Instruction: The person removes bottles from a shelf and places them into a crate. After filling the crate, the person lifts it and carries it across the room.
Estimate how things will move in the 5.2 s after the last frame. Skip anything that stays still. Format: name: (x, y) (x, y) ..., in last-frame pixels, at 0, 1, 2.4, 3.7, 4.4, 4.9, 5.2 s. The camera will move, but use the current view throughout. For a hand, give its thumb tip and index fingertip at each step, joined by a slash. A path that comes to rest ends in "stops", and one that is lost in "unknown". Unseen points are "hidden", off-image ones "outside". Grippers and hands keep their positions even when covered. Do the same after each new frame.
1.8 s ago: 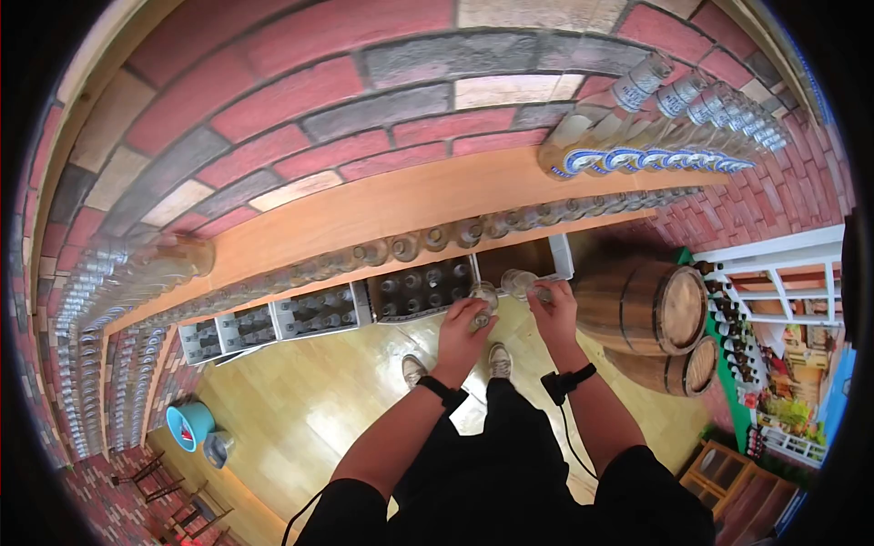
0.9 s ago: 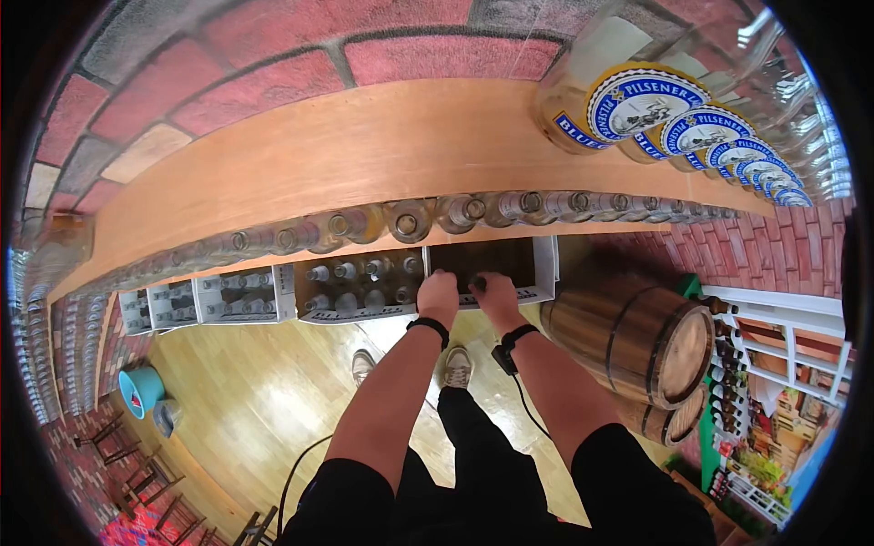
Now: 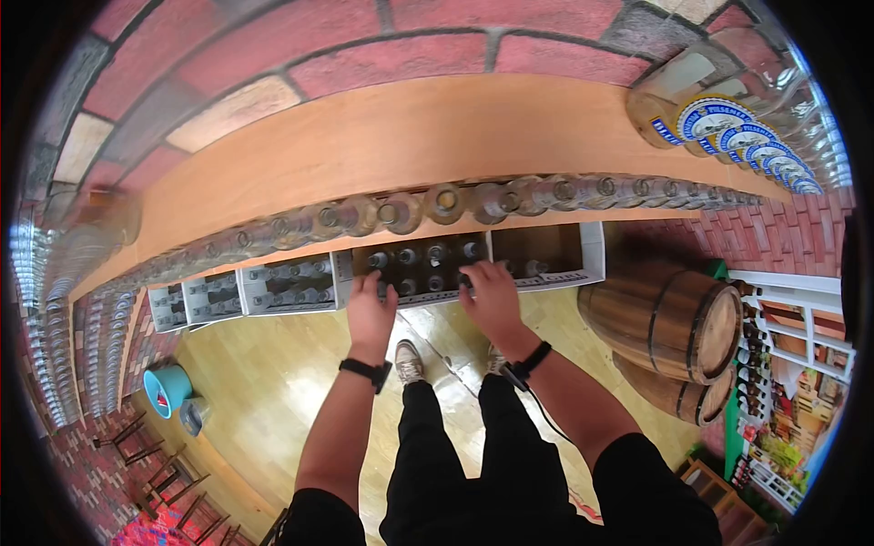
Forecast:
clear glass beer bottle: (507, 269) (507, 269) (507, 269) hidden (499, 261) (521, 256) (518, 276)
clear glass beer bottle: (534, 269) (534, 269) (534, 269) (534, 269) (539, 269) (553, 254) (576, 273)
clear glass beer bottle: (381, 289) (372, 255) hidden hidden hidden hidden hidden
clear glass beer bottle: (466, 280) (402, 251) hidden hidden hidden hidden hidden
left hand: (392, 287)/(382, 274) (372, 258)/(371, 258) (427, 272)/(426, 256) (435, 247)/(437, 243) (511, 274)/(509, 269) (526, 274)/(521, 273) (512, 312)/(508, 297)
right hand: (466, 290)/(465, 270) (408, 259)/(408, 258) (469, 262)/(465, 248) (476, 253)/(467, 238) (539, 273)/(544, 266) (560, 271)/(567, 262) (582, 300)/(596, 287)

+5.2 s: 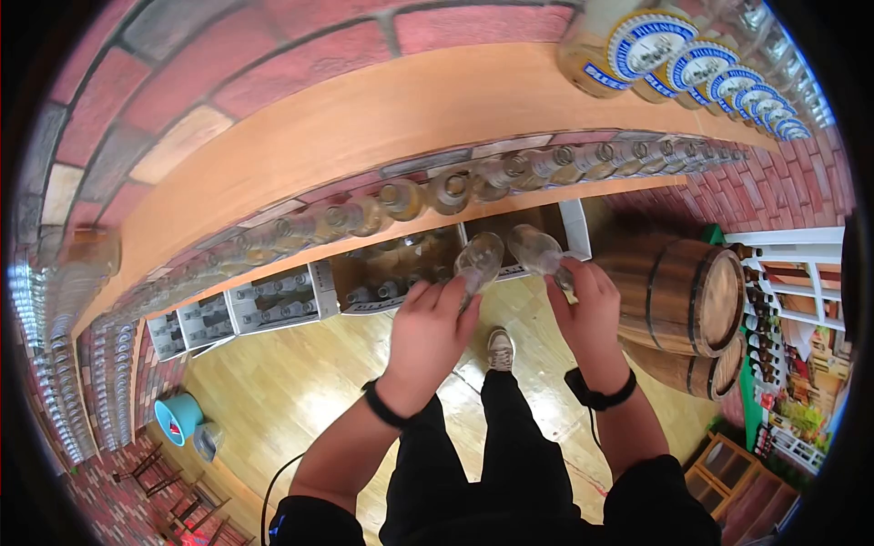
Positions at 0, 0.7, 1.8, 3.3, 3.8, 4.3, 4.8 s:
clear glass beer bottle: (477, 263) (313, 294) (342, 261) hidden hidden hidden hidden
clear glass beer bottle: (539, 253) (357, 278) (379, 261) hidden hidden hidden hidden
left hand: (473, 301)/(466, 285) (317, 318)/(306, 306) (358, 269)/(351, 267) (394, 452)/(391, 440) unknown
right hand: (551, 281)/(563, 265) (371, 296)/(375, 277) (378, 267)/(384, 260) (626, 439)/(629, 416) unknown

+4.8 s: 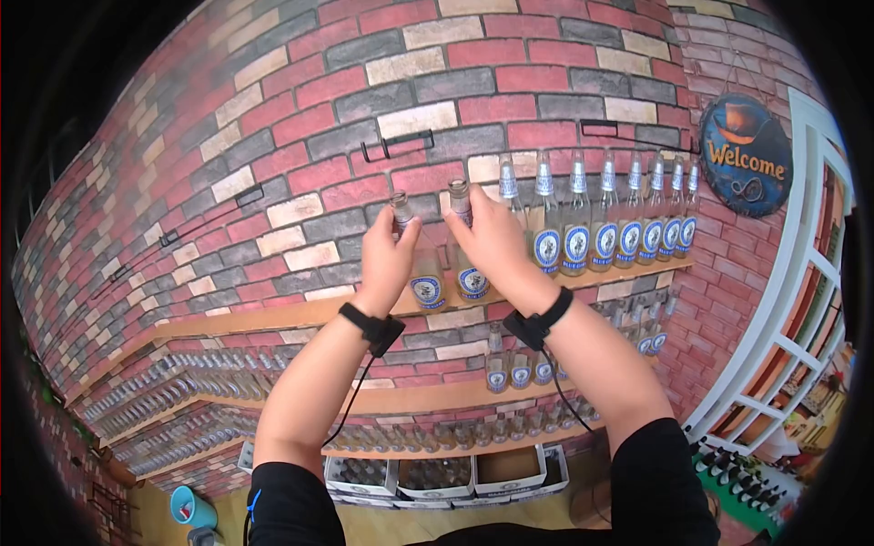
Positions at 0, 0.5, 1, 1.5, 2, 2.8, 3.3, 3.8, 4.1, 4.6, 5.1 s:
clear blue-label beer bottle: (421, 266) (401, 449) (428, 462) (434, 464) (437, 468) (446, 479) (444, 478) hidden hidden hidden hidden
clear blue-label beer bottle: (468, 262) (481, 425) (462, 461) (459, 460) (462, 465) (465, 476) (462, 477) hidden hidden hidden hidden
left hand: (418, 221)/(403, 223) (395, 424)/(392, 413) (426, 457)/(420, 449) (431, 460)/(426, 452) (438, 461)/(433, 453) (446, 471)/(442, 468) (445, 468)/(442, 465) (433, 479)/(434, 472) (421, 512)/(421, 508) (443, 459)/(446, 456) (489, 289)/(487, 267)
right hand: (448, 213)/(471, 208) (465, 406)/(474, 388) (452, 454)/(457, 445) (451, 456)/(456, 448) (450, 459)/(454, 452) (456, 468)/(460, 463) (458, 468)/(460, 469) (465, 475)/(468, 465) (509, 505)/(509, 501) (549, 455)/(553, 447) (562, 253)/(568, 237)

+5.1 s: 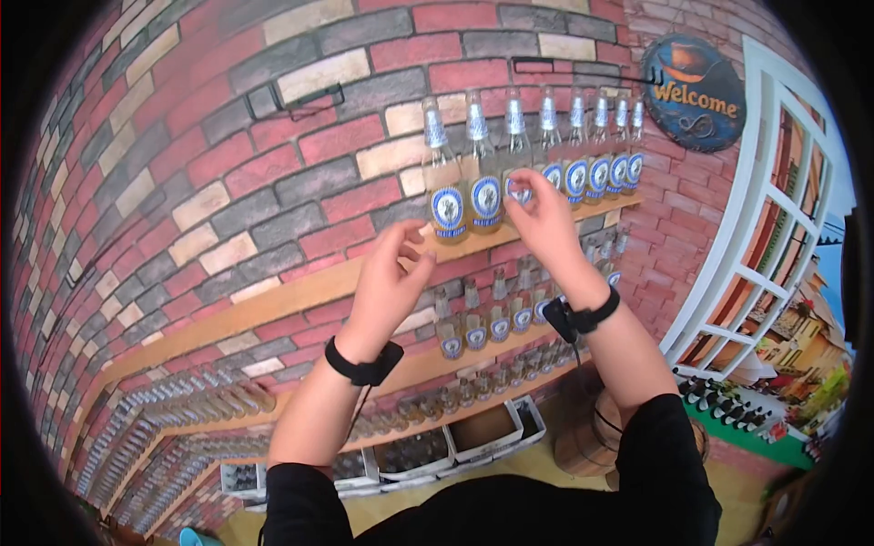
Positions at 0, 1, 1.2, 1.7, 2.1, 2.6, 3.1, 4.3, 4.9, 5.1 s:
clear blue-label beer bottle: (444, 191) (436, 197) (437, 209) (439, 290) (477, 429) (458, 427) (464, 437) hidden hidden hidden
clear blue-label beer bottle: (482, 184) (481, 192) (487, 200) (537, 256) (522, 399) (486, 414) (486, 427) hidden hidden hidden
left hand: (431, 255)/(423, 230) (445, 126)/(444, 132) (434, 129)/(438, 143) (451, 207)/(453, 233) (484, 391)/(481, 396) (464, 413)/(460, 414) (467, 426)/(461, 428) (458, 421)/(454, 419) (463, 423)/(455, 423) (467, 433)/(464, 432)
right hand: (510, 201)/(514, 183) (465, 137)/(480, 134) (459, 139)/(465, 143) (539, 192)/(535, 205) (506, 375)/(516, 372) (476, 407)/(481, 407) (476, 424)/(480, 418) (466, 417)/(471, 413) (475, 423)/(476, 420) (479, 435)/(478, 431)

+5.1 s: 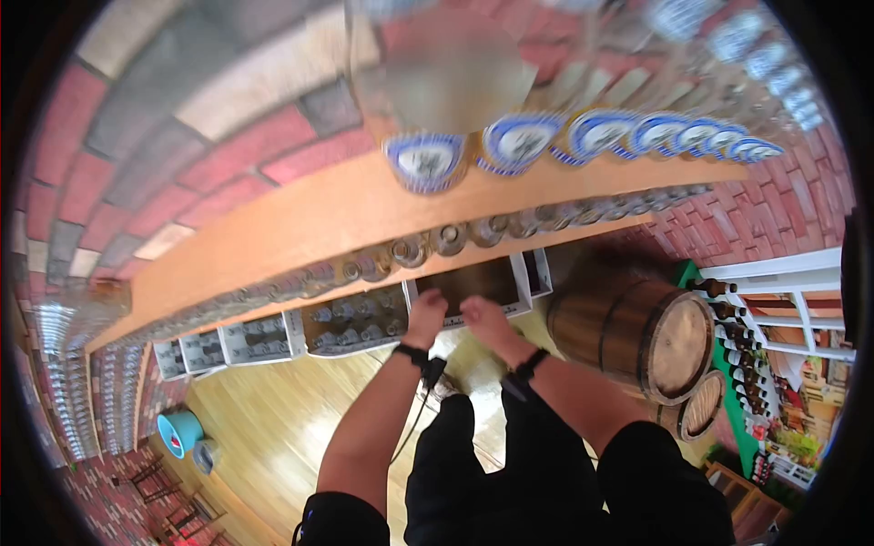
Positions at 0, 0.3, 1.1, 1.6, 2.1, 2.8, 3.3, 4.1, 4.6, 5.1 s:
clear blue-label beer bottle: hidden hidden hidden hidden hidden (502, 381) (474, 299) (470, 277) hidden hidden
clear blue-label beer bottle: hidden hidden hidden hidden hidden (599, 363) (508, 288) (496, 273) hidden hidden
left hand: (443, 300)/(439, 294) (441, 392)/(447, 386) unknown
right hand: (463, 314)/(463, 305) (508, 410)/(507, 402) unknown

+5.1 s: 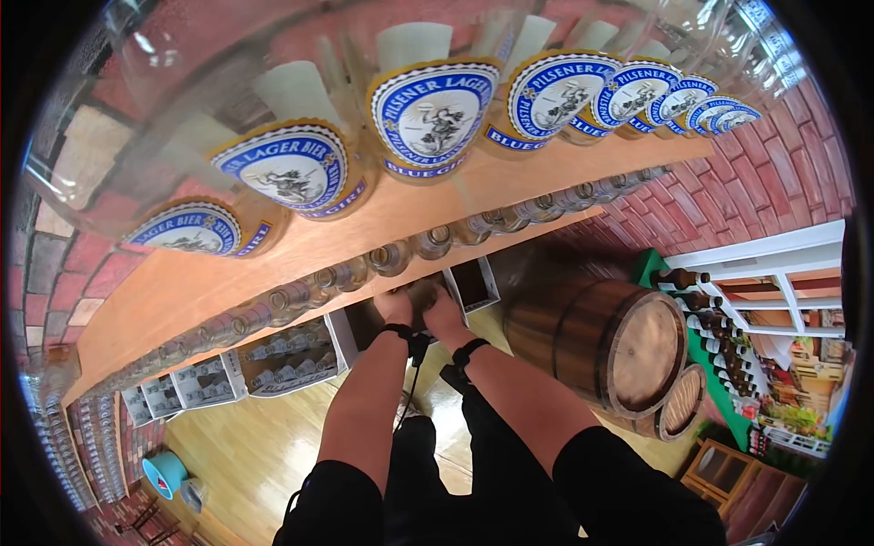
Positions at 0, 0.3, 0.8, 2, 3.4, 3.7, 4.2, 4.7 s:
clear blue-label beer bottle: hidden hidden hidden hidden (331, 469) (344, 368) (360, 324) (360, 313)
clear blue-label beer bottle: hidden hidden hidden hidden (477, 373) (422, 322) (404, 307) (392, 302)

